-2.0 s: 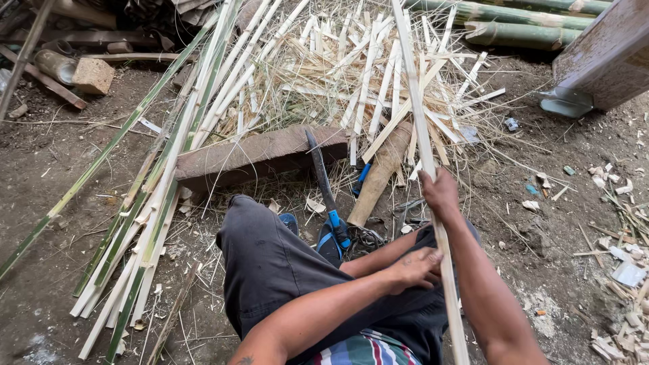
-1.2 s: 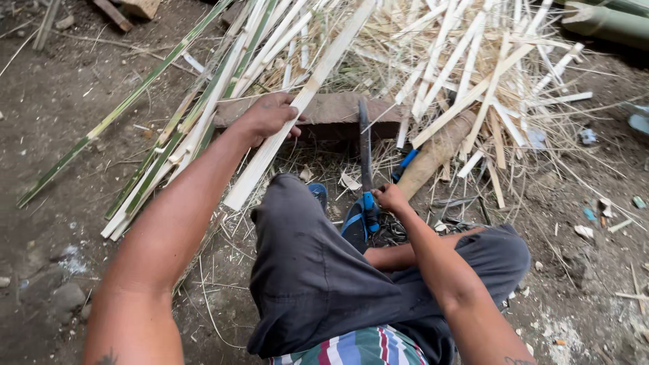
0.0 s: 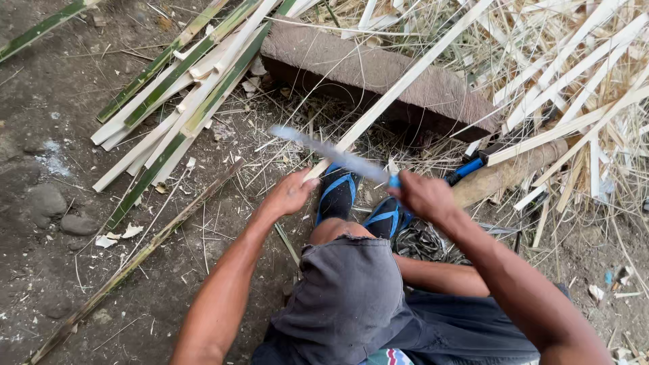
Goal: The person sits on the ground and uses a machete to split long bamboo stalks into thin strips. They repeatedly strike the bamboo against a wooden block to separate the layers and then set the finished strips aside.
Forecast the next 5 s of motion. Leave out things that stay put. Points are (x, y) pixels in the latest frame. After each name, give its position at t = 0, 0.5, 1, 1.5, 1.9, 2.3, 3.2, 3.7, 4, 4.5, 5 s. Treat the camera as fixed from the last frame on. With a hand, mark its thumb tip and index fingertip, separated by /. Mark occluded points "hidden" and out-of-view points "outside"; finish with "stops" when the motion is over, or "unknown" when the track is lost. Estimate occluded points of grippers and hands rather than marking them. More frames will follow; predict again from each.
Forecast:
long bamboo strip: (390, 96) (381, 109) (360, 130) (363, 127) (362, 132) (364, 130) (348, 132) (348, 143) (350, 142) (371, 122) (371, 125)
machete with blue handle: (350, 162) (447, 113) (370, 135) (352, 151) (431, 127) (343, 175) (336, 170) (446, 104) (353, 160) (363, 144) (448, 101)
left hand: (312, 180)/(310, 184) (288, 203)/(287, 208) (307, 188)/(303, 186) (307, 182)/(305, 181) (303, 187)/(303, 184) (305, 187)/(308, 179) (308, 183)/(300, 175) (297, 196)/(291, 193) (304, 194)/(302, 196) (318, 183)/(313, 192) (321, 186)/(313, 182)
right hand: (401, 177)/(419, 173) (456, 142)/(469, 153) (400, 182)/(415, 186) (398, 189)/(414, 185) (423, 171)/(439, 173) (384, 202)/(405, 198) (377, 198)/(395, 193) (452, 143)/(468, 152) (402, 195)/(411, 184) (388, 190)/(405, 191) (458, 138)/(472, 155)

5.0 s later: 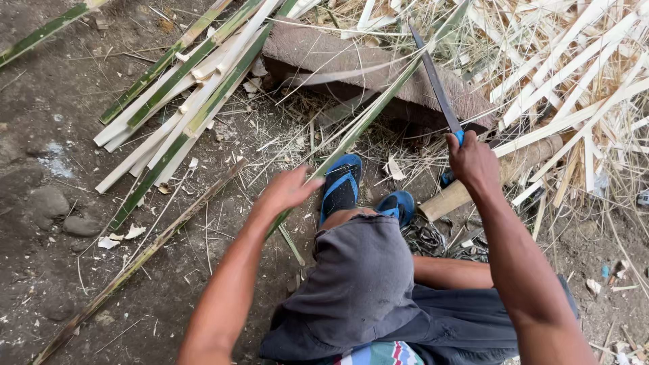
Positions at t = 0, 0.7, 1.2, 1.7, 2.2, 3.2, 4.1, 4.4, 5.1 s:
long bamboo strip: (365, 122) (305, 165) (291, 179) (300, 178) (304, 179) (297, 182) (298, 178) (308, 171) (332, 150)
machete with blue handle: (441, 96) (422, 91) (407, 108) (359, 141) (445, 128) (397, 114) (443, 101) (388, 123) (400, 110)
left hand: (317, 184)/(308, 180) (295, 190)/(296, 183) (285, 190)/(281, 183) (298, 179)/(294, 176) (296, 175)/(293, 182) (297, 188)/(300, 195) (286, 197)/(281, 178) (332, 148)/(330, 133) (340, 151)/(337, 151)
right hand: (451, 132)/(465, 149) (434, 125)/(451, 138) (443, 139)/(451, 135) (382, 188)/(398, 189) (459, 156)/(472, 159) (430, 152)/(439, 160) (451, 141)/(463, 155) (401, 163)/(416, 165) (404, 154)/(418, 158)

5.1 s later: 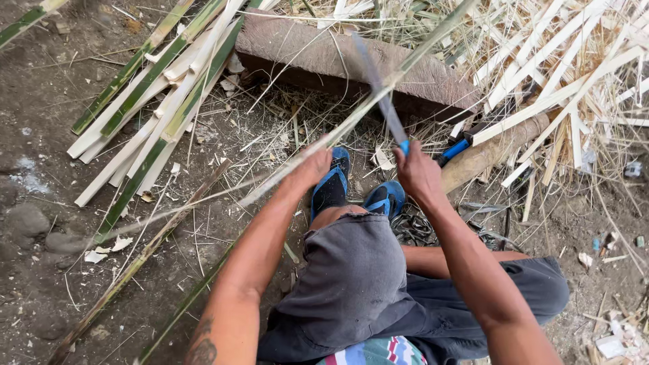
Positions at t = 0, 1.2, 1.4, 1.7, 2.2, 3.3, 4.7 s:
long bamboo strip: (319, 150) (298, 180) (306, 179) (294, 190) (303, 174) (296, 175) (316, 164)
machete with blue handle: (386, 107) (406, 106) (344, 145) (485, 77) (389, 125) (406, 109) (341, 162)
left hand: (328, 151)/(324, 150) (296, 187)/(298, 186) (306, 186)/(300, 177) (287, 209)/(281, 197) (301, 177)/(297, 177) (286, 196)/(283, 192) (312, 172)/(308, 175)
right hand: (392, 152)/(406, 155) (418, 145)/(433, 154) (386, 179)/(401, 178) (475, 118)/(486, 132) (396, 171)/(413, 172) (420, 148)/(430, 150) (382, 193)/(398, 188)

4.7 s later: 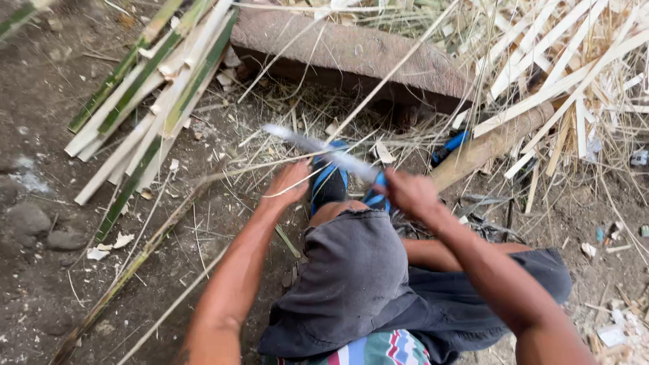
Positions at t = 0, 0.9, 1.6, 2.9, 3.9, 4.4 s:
long bamboo strip: (312, 160) (298, 167) (291, 178) (303, 180) (308, 167) (300, 170)
machete with blue handle: (338, 157) (323, 169) (348, 142) (424, 103) (369, 118) (391, 107)
left hand: (309, 169)/(306, 171) (294, 175)/(291, 179) (290, 182)/(289, 182) (284, 124)/(277, 104) (308, 171)/(305, 162) (298, 172)/(295, 171)
right hand: (379, 187)/(396, 181) (375, 191)/(385, 186) (391, 177)/(404, 174) (424, 145)/(437, 154) (396, 159)/(414, 157) (417, 147)/(432, 143)

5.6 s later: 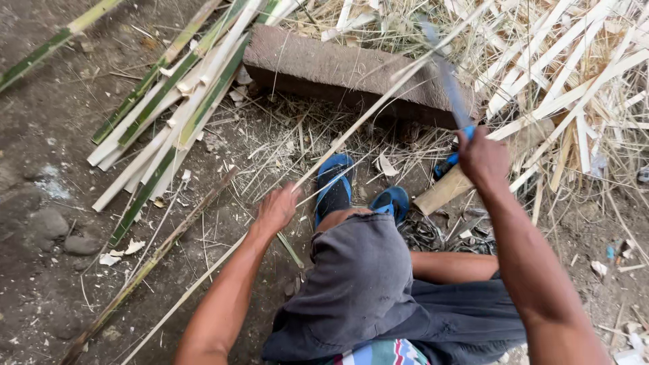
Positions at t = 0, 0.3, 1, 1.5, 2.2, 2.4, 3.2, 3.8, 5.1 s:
long bamboo strip: (306, 177) (314, 171) (319, 163) (307, 178) (300, 180) (300, 180) (305, 177) (294, 189) (286, 198)
machete with blue handle: (452, 91) (346, 152) (380, 124) (452, 95) (347, 154) (354, 146) (361, 150) (383, 127) (439, 89)
left hand: (298, 189)/(295, 192) (318, 171)/(318, 181) (343, 144)/(334, 132) (310, 183)/(301, 173) (302, 184)/(301, 178) (301, 185)/(299, 180) (331, 159)/(320, 157) (304, 188)/(297, 189) (301, 186)/(299, 197)
right hand: (450, 135)/(467, 141) (377, 189)/(396, 187) (394, 172)/(414, 171) (461, 137)/(478, 144) (388, 185)/(404, 181) (390, 181)/(402, 179) (396, 183)/(414, 179) (427, 168)/(433, 164) (449, 133)/(466, 141)

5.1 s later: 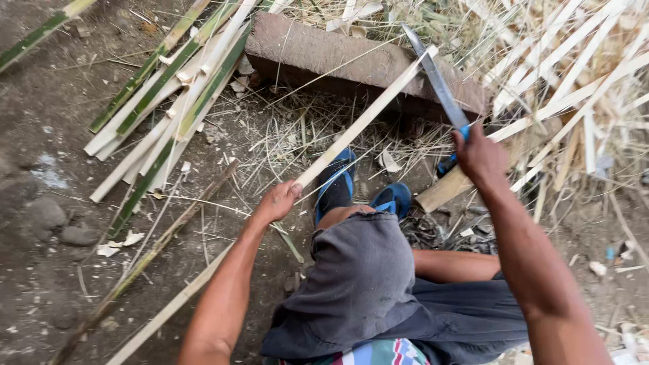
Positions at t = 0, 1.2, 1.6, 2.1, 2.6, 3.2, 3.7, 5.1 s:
long bamboo strip: (284, 197) (287, 189) (300, 184) (298, 187) (311, 176) (305, 187) (292, 192) (292, 214)
machete with blue handle: (441, 91) (338, 161) (327, 182) (357, 152) (373, 134) (378, 138) (356, 159) (434, 99)
left hand: (299, 185)/(297, 196) (295, 188)/(293, 194) (300, 189)/(299, 179) (294, 193)/(291, 195) (341, 149)/(338, 146) (335, 162)/(333, 161) (320, 169)/(316, 180) (339, 165)/(336, 155)
right hand: (449, 136)/(466, 144) (385, 193)/(395, 188) (378, 203)/(383, 197) (401, 188)/(406, 184) (402, 173)/(419, 173) (420, 170)/(436, 171) (398, 191)/(411, 188) (429, 147)/(447, 153)

